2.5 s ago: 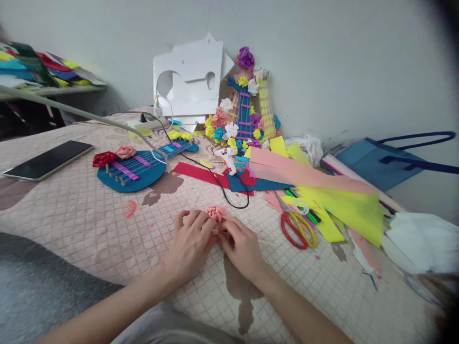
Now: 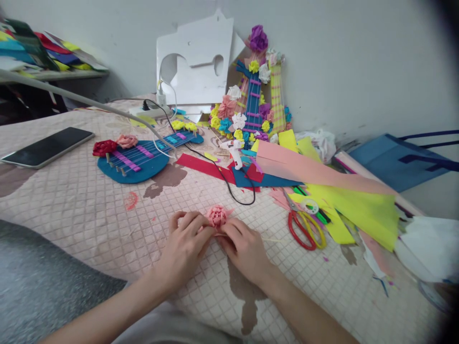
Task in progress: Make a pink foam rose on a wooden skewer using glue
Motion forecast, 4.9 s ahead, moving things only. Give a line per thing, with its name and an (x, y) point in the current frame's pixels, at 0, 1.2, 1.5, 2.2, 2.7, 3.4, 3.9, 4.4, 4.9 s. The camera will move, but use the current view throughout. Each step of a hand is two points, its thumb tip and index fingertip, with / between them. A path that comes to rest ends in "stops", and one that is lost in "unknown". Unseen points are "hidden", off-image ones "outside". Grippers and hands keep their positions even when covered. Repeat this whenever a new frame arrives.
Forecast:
pink foam rose: (218, 217) (218, 222) (219, 222) (218, 222) (219, 224) (209, 221) (205, 221) stops
wooden skewer: (245, 237) (245, 237) (247, 239) (249, 239) (240, 242) (271, 191) (267, 194) (264, 196) (264, 196)
white hot glue gun: (234, 150) (234, 150) (234, 150) (234, 150) (234, 150) (234, 150) (232, 149) (244, 148) (236, 221)
left hand: (214, 233)/(218, 236) (213, 231)/(214, 235) (213, 230)/(214, 233) (213, 230)/(214, 233) (211, 231)/(212, 234) (200, 225)/(200, 232) stops
right hand: (220, 236)/(218, 235) (222, 235)/(220, 236) (224, 235)/(221, 237) (223, 237)/(220, 239) (254, 249)/(247, 251) (274, 194)/(273, 192) (236, 162)/(242, 156) (241, 162)/(244, 163) (242, 241)/(253, 241)

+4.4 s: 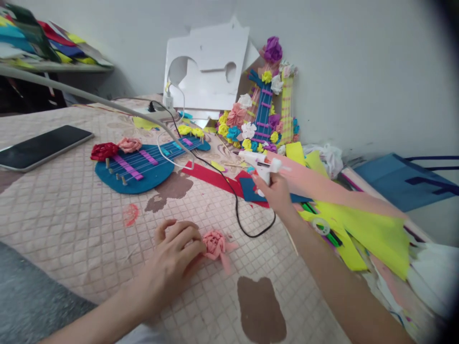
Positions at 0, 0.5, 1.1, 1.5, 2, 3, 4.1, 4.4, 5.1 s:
white hot glue gun: (261, 163) (259, 256) (252, 258) (253, 258) (256, 260) (254, 166) (240, 159) stops
left hand: (206, 249)/(207, 257) (208, 250)/(208, 255) (209, 250)/(208, 256) (210, 250)/(208, 256) (208, 250)/(207, 255) (205, 245)/(205, 249) (208, 244)/(206, 248) (209, 245)/(207, 247) (204, 241)/(209, 231)
right hand: (254, 177)/(255, 177) (259, 273)/(270, 272) (254, 273)/(266, 273) (255, 275)/(266, 274) (258, 274)/(270, 274) (249, 174)/(251, 176) (235, 225)/(241, 197) (221, 250)/(226, 211) (220, 248)/(223, 214)

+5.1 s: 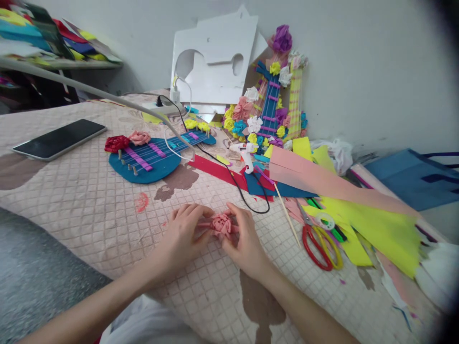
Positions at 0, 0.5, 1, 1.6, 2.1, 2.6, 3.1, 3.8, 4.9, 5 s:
right hand: (223, 236)/(227, 204) (224, 234)/(226, 206) (224, 235)/(225, 207) (225, 236)/(226, 206) (225, 236)/(225, 206) (225, 236)/(225, 207) (225, 237)/(225, 207) (224, 236)/(225, 207) (237, 222)/(234, 205) (240, 220)/(235, 204)

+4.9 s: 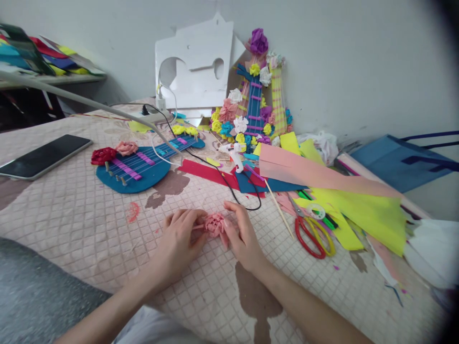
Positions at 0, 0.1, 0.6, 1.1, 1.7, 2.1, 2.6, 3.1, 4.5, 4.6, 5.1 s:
right hand: (228, 221)/(225, 205) (231, 219)/(225, 204) (238, 213)/(230, 204) (254, 205)/(247, 205) (248, 206)/(243, 206) (246, 206)/(241, 207) (246, 206)/(240, 207) (227, 238)/(216, 237) (223, 240)/(212, 238) stops

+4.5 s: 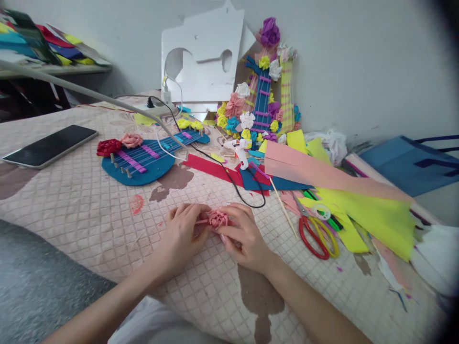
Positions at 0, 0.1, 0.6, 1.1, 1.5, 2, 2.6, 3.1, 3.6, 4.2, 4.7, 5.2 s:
pink foam rose: (218, 220) (219, 220) (219, 219) (219, 220) (222, 214) (220, 213) stops
wooden skewer: (283, 207) (283, 207) (283, 207) (283, 207) (283, 207) (284, 203) (239, 223) (234, 231) (238, 234) stops
left hand: (206, 226)/(211, 217) (206, 225)/(210, 216) (201, 226)/(209, 217) (203, 221)/(207, 218) (210, 200)/(214, 206) (200, 188)/(211, 187) (199, 230)/(199, 225) (204, 227)/(204, 231) (210, 224)/(206, 210) (209, 224)/(210, 220) stops
right hand: (226, 235)/(215, 233) (226, 236)/(215, 234) (227, 236)/(215, 234) (258, 206)/(247, 206) (277, 202)/(275, 205) (282, 199)/(281, 190) (242, 228)/(232, 221) (237, 235)/(226, 230) (237, 236)/(228, 233) stops

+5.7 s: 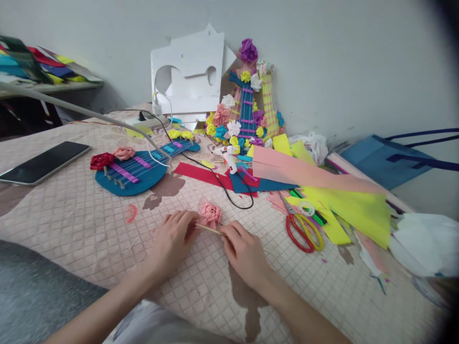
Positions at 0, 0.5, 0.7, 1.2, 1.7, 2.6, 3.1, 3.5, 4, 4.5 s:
wooden skewer: (227, 236) (230, 235) (230, 234) (233, 234) (232, 234) (232, 237) (232, 238) (237, 238) stops
left hand: (200, 225)/(200, 222) (199, 225)/(202, 223) (199, 227)/(203, 224) (203, 230)/(200, 229) (202, 228)/(203, 230) (200, 229)/(207, 227) (203, 232)/(207, 231) (203, 234)/(209, 230) (206, 236)/(209, 234) (204, 239)/(210, 237)
right hand: (227, 238)/(218, 236) (229, 237)/(221, 235) (230, 237)/(222, 234) (231, 237)/(225, 235) (232, 237)/(225, 235) (229, 239)/(222, 238) (227, 241)/(220, 238) (215, 238)/(211, 235) stops

